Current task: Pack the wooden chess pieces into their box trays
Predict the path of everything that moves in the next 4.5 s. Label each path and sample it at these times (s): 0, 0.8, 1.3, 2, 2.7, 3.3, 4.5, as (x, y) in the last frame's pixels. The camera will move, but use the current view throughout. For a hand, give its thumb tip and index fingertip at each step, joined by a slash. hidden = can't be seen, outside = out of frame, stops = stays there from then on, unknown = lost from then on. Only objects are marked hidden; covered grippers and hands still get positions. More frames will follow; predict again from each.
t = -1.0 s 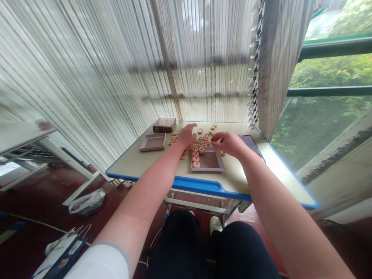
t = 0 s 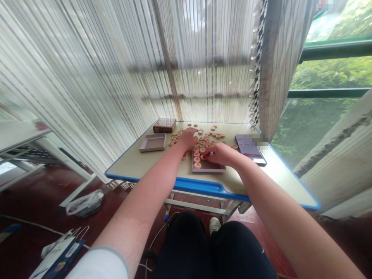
left hand: (196, 137)/(198, 131) (196, 138)/(199, 134) (197, 138)/(199, 135) (197, 138)/(198, 136) (196, 150)/(196, 149) (197, 147)/(197, 145) (195, 141)/(199, 141)
right hand: (207, 159)/(204, 158) (207, 158)/(204, 157) (205, 152)/(202, 151) (205, 152)/(203, 151) (205, 152)/(204, 151) (205, 152)/(204, 151) (221, 142)/(215, 140)

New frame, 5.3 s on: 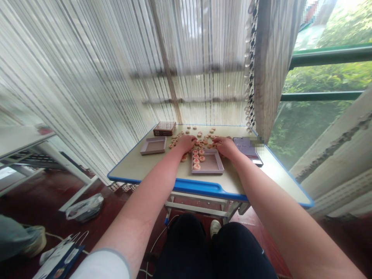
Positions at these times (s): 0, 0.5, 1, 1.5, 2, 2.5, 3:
round wooden chess piece: (194, 142) (196, 141) (205, 140) (210, 149) (209, 157) (202, 157) (202, 157)
left hand: (197, 141)/(197, 140) (198, 142)/(196, 140) (205, 141)/(205, 138) (196, 134)/(196, 134) (195, 138)/(195, 137) stops
right hand: (217, 143)/(212, 141) (214, 143)/(211, 142) (208, 144)/(206, 139) (210, 152)/(210, 150) (210, 159)/(209, 157) (205, 158)/(204, 155) (204, 159)/(202, 156)

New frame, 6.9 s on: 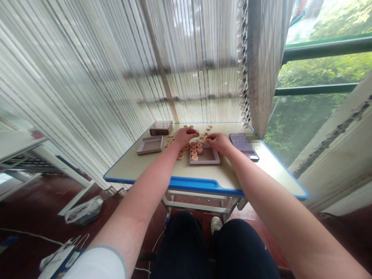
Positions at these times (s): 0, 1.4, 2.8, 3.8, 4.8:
round wooden chess piece: (198, 135) (204, 157) (200, 159) stops
left hand: (199, 135)/(197, 133) (190, 134)/(191, 131) (194, 136)/(193, 138) (196, 134)/(193, 138) (195, 133)/(192, 138)
right hand: (206, 139)/(206, 140) (205, 158)/(206, 157) (211, 133)/(208, 131) (212, 135)/(212, 139) (208, 140)/(207, 137)

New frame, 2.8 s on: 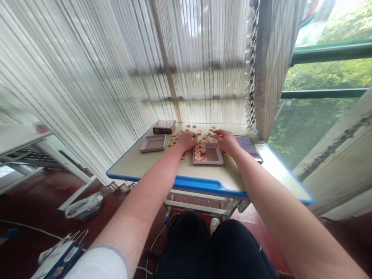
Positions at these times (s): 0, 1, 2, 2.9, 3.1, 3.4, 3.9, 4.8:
round wooden chess piece: hidden (216, 138) (212, 140) (209, 153) (208, 155) (206, 155) stops
left hand: (197, 137)/(197, 138) (200, 135)/(196, 138) (199, 133)/(195, 138) (195, 136)/(194, 133) (195, 136)/(194, 131) (195, 136)/(193, 128) (191, 135)/(193, 133) (192, 148)/(192, 146)
right hand: (215, 134)/(212, 132) (216, 136)/(216, 140) (212, 141)/(211, 138) (211, 155)/(210, 151) (210, 155)/(211, 154) (209, 156)/(209, 154) (207, 155)/(209, 154) (211, 146)/(208, 144)

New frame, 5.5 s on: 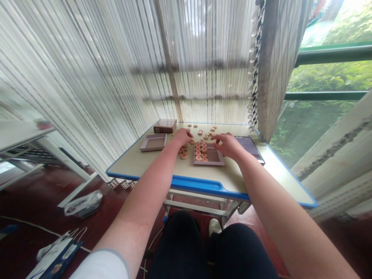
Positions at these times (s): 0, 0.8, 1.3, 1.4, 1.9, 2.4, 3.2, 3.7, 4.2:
round wooden chess piece: (191, 138) (206, 138) (207, 146) (206, 151) (205, 154) stops
round wooden chess piece: hidden hidden hidden hidden (183, 156) (183, 156) (185, 156) (192, 140) (196, 136)
left hand: (192, 141)/(191, 139) (206, 138)/(205, 137) (193, 126)/(191, 129) (195, 127)/(192, 130) (195, 129)/(193, 130) (194, 131)/(191, 125) (190, 157)/(184, 155) (196, 142)/(193, 139) (199, 139)/(197, 134)
right hand: (214, 144)/(210, 139) (207, 140)/(206, 137) (207, 148)/(207, 146) (206, 153)/(205, 150) (205, 154)/(203, 150) (207, 151)/(206, 150) (218, 139)/(216, 138) (216, 140)/(214, 137) (213, 143)/(212, 140)

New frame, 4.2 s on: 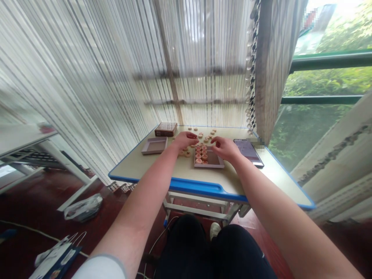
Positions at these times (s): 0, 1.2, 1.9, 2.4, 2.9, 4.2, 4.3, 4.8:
round wooden chess piece: (196, 139) (209, 141) (207, 160) (207, 161) (206, 162) (203, 165) stops
left hand: (200, 142)/(197, 138) (206, 143)/(207, 138) (188, 135)/(187, 134) (188, 136)/(188, 135) (187, 135)/(188, 135) (185, 142)/(186, 141) (184, 145)/(187, 143) (188, 148)/(189, 146)
right hand: (213, 147)/(212, 144) (208, 146)/(208, 141) (208, 162)/(209, 159) (210, 164)/(210, 161) (208, 162)/(209, 160) (219, 150)/(210, 148) stops

